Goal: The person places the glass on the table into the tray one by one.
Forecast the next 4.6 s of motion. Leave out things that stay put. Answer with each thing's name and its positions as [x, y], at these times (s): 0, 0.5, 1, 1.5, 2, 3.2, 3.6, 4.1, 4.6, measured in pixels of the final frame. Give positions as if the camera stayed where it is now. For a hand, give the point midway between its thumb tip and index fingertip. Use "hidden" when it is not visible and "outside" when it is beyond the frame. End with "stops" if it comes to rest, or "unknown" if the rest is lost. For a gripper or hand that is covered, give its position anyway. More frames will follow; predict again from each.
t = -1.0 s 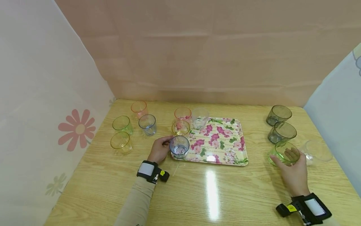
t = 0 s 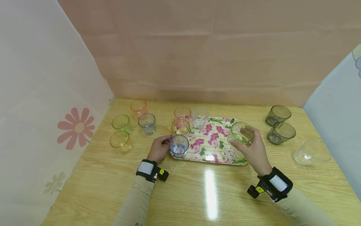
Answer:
green glass: [240, 134] [219, 132] [208, 133] [202, 133] [200, 132] stops
right hand: [245, 134] [222, 132] [210, 134] [204, 133] [203, 132] [202, 131] [212, 125] [256, 122] [324, 128]

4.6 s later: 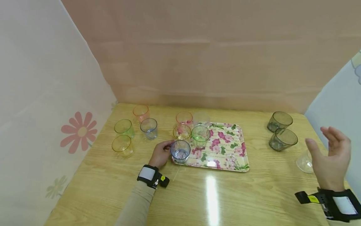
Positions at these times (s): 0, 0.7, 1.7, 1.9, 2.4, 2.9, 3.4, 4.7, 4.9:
clear glass: [306, 161] [306, 161] [312, 161] [312, 160] [310, 160] [290, 153] [252, 147] [207, 153] [205, 153]
right hand: [326, 135] [350, 155] [322, 159] [322, 159] [321, 158] [298, 151] [259, 148] [208, 154] [206, 154]

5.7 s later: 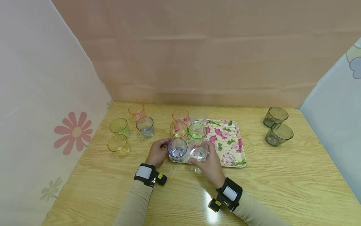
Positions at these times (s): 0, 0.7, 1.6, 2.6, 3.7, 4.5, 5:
left hand: [173, 144] [173, 144] [173, 144] [173, 144] [146, 134] [104, 141] [114, 143]
right hand: [198, 152] [198, 152] [222, 143] [247, 163] stops

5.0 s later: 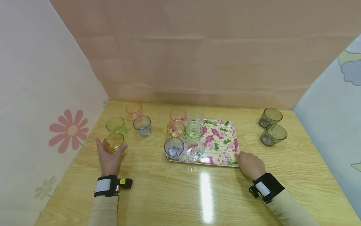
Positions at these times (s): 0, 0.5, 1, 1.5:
yellow glass: [115, 143] [115, 144] [117, 143] [129, 141]
left hand: [110, 142] [117, 142] [119, 141] [131, 144]
right hand: [242, 163] [242, 162] [243, 161] [241, 145]

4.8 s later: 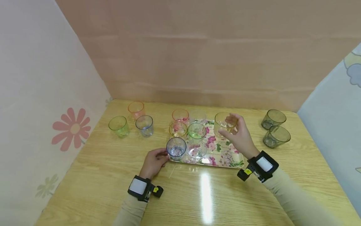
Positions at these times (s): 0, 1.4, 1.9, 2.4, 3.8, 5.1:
yellow glass: [225, 124] [214, 121] stops
left hand: [171, 155] [171, 155] [171, 155] [171, 155] [158, 138] [144, 119]
right hand: [229, 123] [218, 120] [228, 120] [243, 144] [246, 168] [246, 168]

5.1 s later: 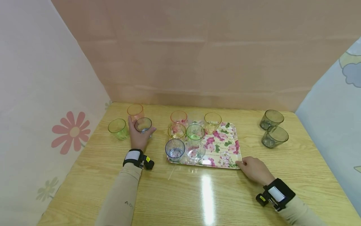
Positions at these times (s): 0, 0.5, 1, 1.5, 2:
blue glass: [143, 127] [143, 127] [143, 124] [144, 122] [152, 131]
left hand: [142, 121] [146, 124] [146, 121] [148, 120] [156, 128]

